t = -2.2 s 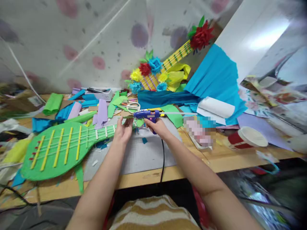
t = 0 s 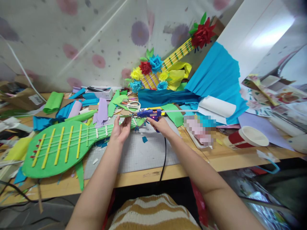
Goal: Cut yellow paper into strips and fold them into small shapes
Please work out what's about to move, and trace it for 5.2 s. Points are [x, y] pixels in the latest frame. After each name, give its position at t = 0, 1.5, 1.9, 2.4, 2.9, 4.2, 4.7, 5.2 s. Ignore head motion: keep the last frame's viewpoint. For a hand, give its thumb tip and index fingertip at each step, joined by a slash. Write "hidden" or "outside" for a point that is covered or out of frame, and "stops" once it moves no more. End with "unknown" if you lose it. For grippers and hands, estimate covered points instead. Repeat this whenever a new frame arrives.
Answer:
blue hot glue gun: [151, 114] [160, 109] [155, 107] [155, 107] [154, 105] [153, 103] [153, 104] hidden
small green-covered cardboard piece: [125, 120] [134, 115] [130, 114] [128, 114] [128, 115] [128, 116] [129, 116] [132, 117]
left hand: [118, 116]/[126, 115] [136, 122]/[134, 111] [132, 121]/[131, 112] [131, 120]/[129, 111] [130, 120]/[129, 111] [131, 122]/[130, 111] [131, 122]/[130, 112] [135, 123]/[133, 113]
right hand: [147, 118]/[152, 123] [157, 114]/[164, 117] [153, 114]/[159, 114] [154, 114]/[159, 113] [153, 111]/[159, 111] [151, 108]/[154, 107] [151, 109]/[155, 108] unknown

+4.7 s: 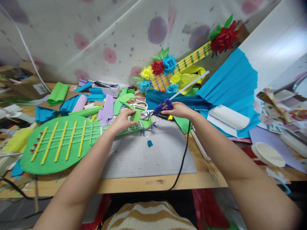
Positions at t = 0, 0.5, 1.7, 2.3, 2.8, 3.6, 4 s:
blue hot glue gun: [164, 107] hidden [173, 123] [173, 123] [173, 122] [177, 122] [177, 122]
small green-covered cardboard piece: [136, 116] [139, 118] [148, 118] [148, 118] [148, 119] [149, 119] [146, 120]
left hand: [138, 123]/[138, 112] [142, 125]/[141, 114] [150, 124]/[149, 113] [149, 125]/[148, 114] [149, 125]/[147, 113] [150, 123]/[147, 108] [138, 131]/[139, 114]

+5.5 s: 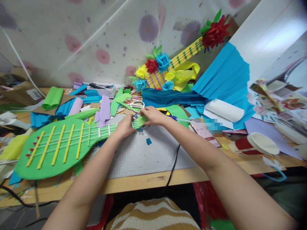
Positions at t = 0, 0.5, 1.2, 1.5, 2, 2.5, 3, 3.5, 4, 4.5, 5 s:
left hand: [136, 130]/[135, 118] [136, 130]/[136, 119] [136, 130]/[136, 119] [136, 130]/[137, 117] [136, 118]/[133, 114] [137, 121]/[133, 114] [137, 120]/[133, 113] [146, 125]/[146, 110] [144, 125]/[144, 111] [144, 125]/[144, 111] [135, 115]/[134, 117]
right hand: [145, 123]/[141, 115] [144, 123]/[140, 115] [145, 123]/[140, 115] [145, 123]/[139, 114] [153, 112]/[154, 112] [149, 115]/[151, 119] [149, 114]/[151, 119] [150, 116]/[152, 119] [150, 115]/[152, 119] [150, 116]/[152, 120] [154, 125]/[155, 125]

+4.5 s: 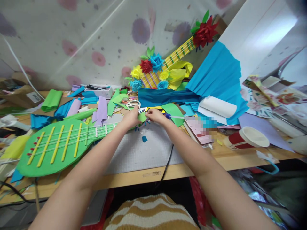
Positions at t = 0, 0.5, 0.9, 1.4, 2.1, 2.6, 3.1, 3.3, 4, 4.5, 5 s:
left hand: [140, 124]/[139, 110] [130, 114]/[130, 116] [146, 129]/[143, 123] [147, 126]/[144, 125] [145, 125]/[144, 124] [145, 124]/[144, 123] [139, 120]/[137, 115] [129, 113]/[129, 110] [135, 122]/[130, 111] [134, 122]/[131, 112] [130, 129]/[128, 115]
right hand: [146, 115]/[147, 118] [149, 123]/[150, 123] [148, 125]/[148, 124] [148, 124]/[147, 123] [149, 123]/[146, 121] [149, 123]/[146, 121] [148, 124]/[148, 121] [150, 122]/[150, 120] [142, 116]/[148, 106] [142, 117]/[147, 106] [141, 112]/[145, 104]

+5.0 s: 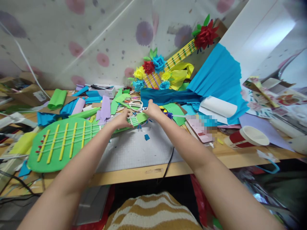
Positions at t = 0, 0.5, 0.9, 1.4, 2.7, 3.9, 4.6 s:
green paper guitar: [83, 136] [83, 138] [84, 137] [83, 137] [83, 134] [148, 137] [148, 141]
small green-covered cardboard piece: [141, 117] [142, 117] [143, 116] [142, 116] [140, 107] [104, 96] [106, 111]
left hand: [133, 127]/[131, 113] [136, 129]/[135, 120] [137, 128]/[139, 124] [139, 128]/[139, 128] [128, 124]/[123, 111] [97, 100]/[98, 101] unknown
right hand: [144, 111]/[148, 103] [143, 130]/[142, 126] [143, 129]/[141, 126] [142, 128]/[140, 126] [150, 131]/[146, 130] [129, 119]/[127, 116] [117, 127]/[123, 114]

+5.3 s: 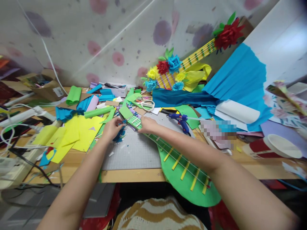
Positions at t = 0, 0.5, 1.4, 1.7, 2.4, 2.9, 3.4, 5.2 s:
left hand: [124, 125]/[123, 123] [123, 123]/[124, 122] [125, 125]/[122, 126] [122, 123]/[119, 124] [125, 125]/[123, 127] [122, 124]/[120, 126] [117, 116]/[115, 116] [118, 118]/[116, 119]

